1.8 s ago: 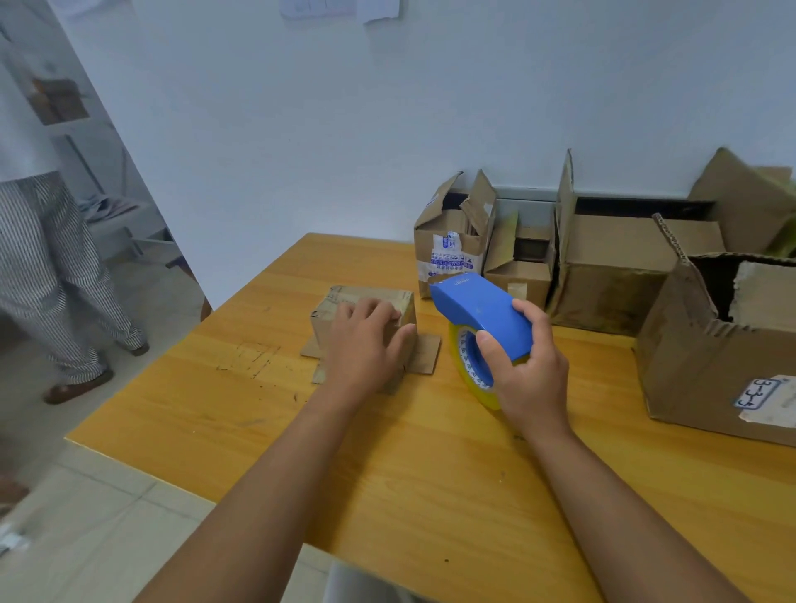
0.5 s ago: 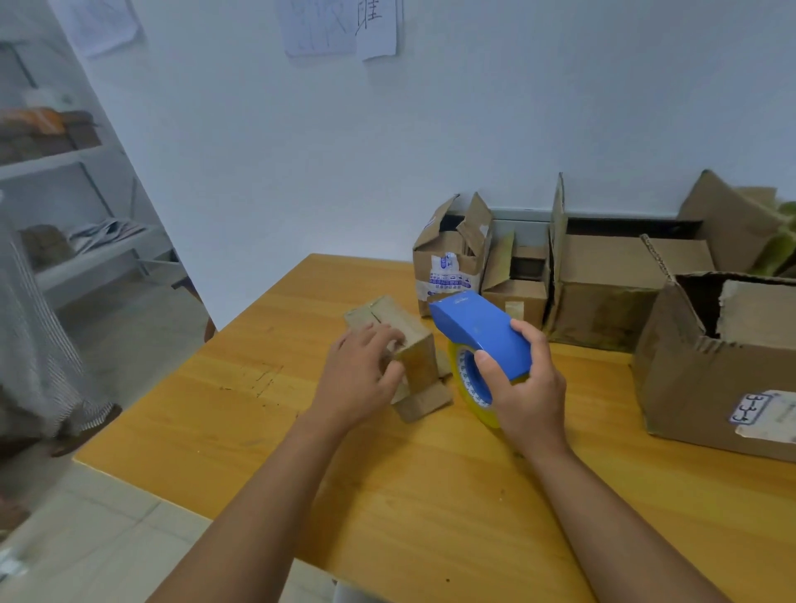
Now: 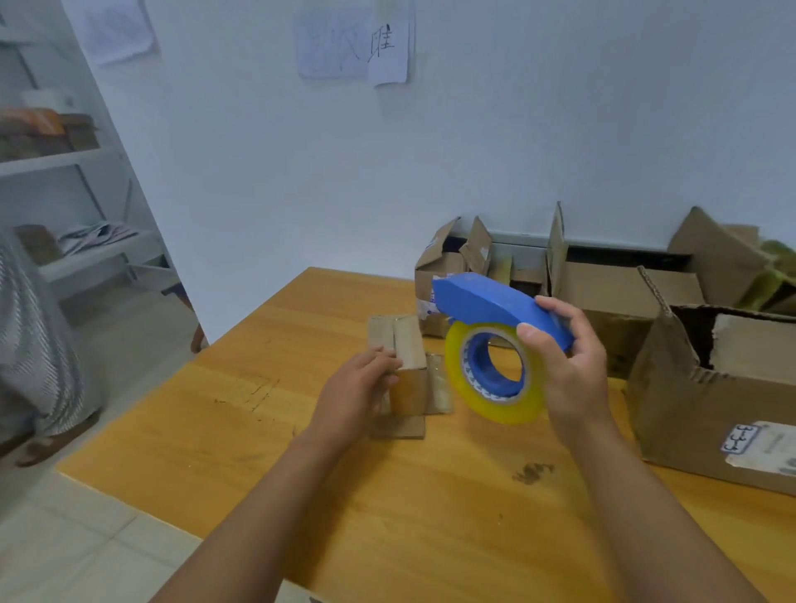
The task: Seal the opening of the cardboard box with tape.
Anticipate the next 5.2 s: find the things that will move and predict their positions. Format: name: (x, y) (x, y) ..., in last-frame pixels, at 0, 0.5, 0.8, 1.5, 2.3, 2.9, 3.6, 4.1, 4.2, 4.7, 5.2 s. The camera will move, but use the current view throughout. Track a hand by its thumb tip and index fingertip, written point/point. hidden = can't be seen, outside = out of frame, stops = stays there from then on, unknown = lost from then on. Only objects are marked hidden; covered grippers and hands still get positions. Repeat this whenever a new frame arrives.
small cardboard box: (400, 370) (394, 382) (394, 382) (394, 382) (394, 382) (394, 382) (407, 353) (410, 359) stops
blue tape dispenser with yellowish tape roll: (498, 348) (475, 353) (468, 349) (462, 359) (500, 344) (514, 374) (488, 389) (504, 388) (504, 391) (494, 390) (505, 402)
left hand: (390, 378)/(400, 365) (383, 334)/(390, 334) (386, 324)/(418, 340) (371, 351)/(374, 323) (341, 344)/(345, 343) (374, 356)/(362, 361) (388, 384)/(400, 356) (412, 376)/(402, 357) (409, 378)/(404, 357) (390, 373)/(407, 350) (411, 352)/(410, 359)
right hand: (529, 328)/(536, 300) (506, 323)/(501, 295) (501, 316)/(490, 290) (488, 327)/(470, 293) (502, 314)/(481, 289) (519, 353)/(498, 327) (495, 373)/(478, 341) (512, 376)/(495, 337) (514, 377)/(497, 339) (479, 351)/(465, 334) (481, 371)/(471, 350)

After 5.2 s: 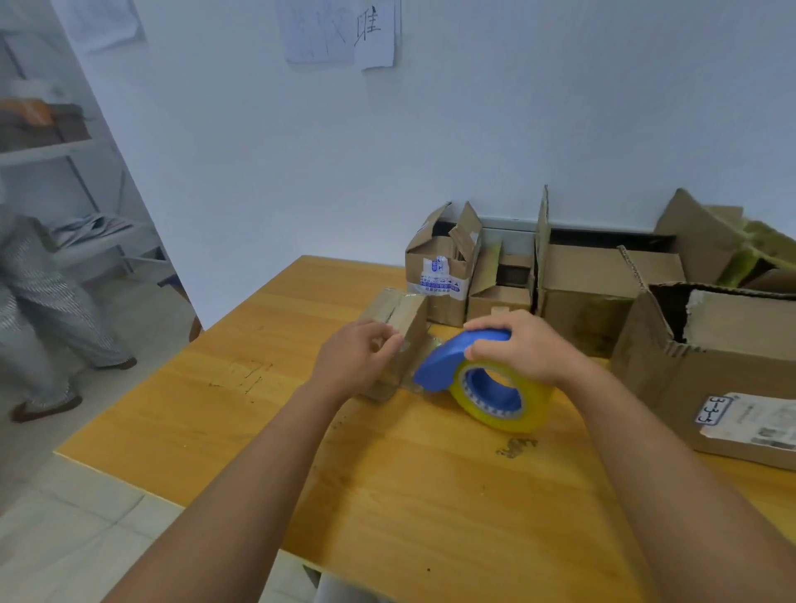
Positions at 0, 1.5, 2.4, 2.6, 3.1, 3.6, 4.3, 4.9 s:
small cardboard box: (396, 336) (376, 342) (363, 346) (361, 345) (338, 344) (333, 356) (338, 353) (340, 353)
blue tape dispenser with yellowish tape roll: (488, 379) (449, 351) (438, 332) (410, 318) (421, 310) (431, 326) (432, 342) (433, 342)
left hand: (398, 333)/(397, 341) (395, 337)/(390, 338) (383, 348)/(373, 347) (376, 353)/(370, 350) (379, 352)/(373, 339) (384, 363)/(367, 344) (375, 334)/(375, 328) (384, 354)/(374, 330)
right hand: (464, 350)/(456, 330) (452, 349)/(475, 315) (427, 323)/(453, 291) (401, 312)/(424, 281) (413, 308)/(439, 273) (426, 323)/(452, 288) (424, 343)/(452, 309) (426, 345)/(453, 309)

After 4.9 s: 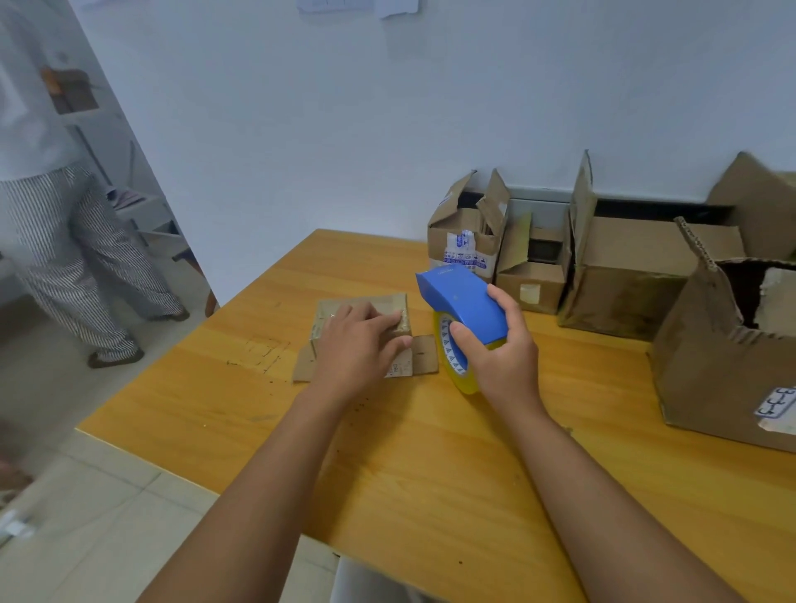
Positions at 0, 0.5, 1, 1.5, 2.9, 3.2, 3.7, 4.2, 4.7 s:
small cardboard box: (363, 333) (364, 334) (369, 330) (369, 333) (378, 301) (353, 296) (375, 286) (380, 289) (372, 320)
blue tape dispenser with yellowish tape roll: (461, 322) (461, 324) (466, 324) (467, 324) (547, 373) stops
left hand: (409, 334)/(397, 309) (418, 330)/(398, 322) (417, 319)/(405, 326) (417, 335)/(400, 323) (309, 254)/(326, 270) (286, 302)/(313, 299) (328, 309)/(326, 315) (358, 318)/(353, 296) (386, 360)/(336, 313)
right hand: (455, 326)/(485, 287) (458, 328)/(486, 287) (462, 330)/(494, 289) (460, 327)/(493, 287) (475, 304)/(469, 293) (410, 316)/(403, 299) (410, 301)/(417, 293) (401, 316)/(396, 314) (388, 369)/(384, 353)

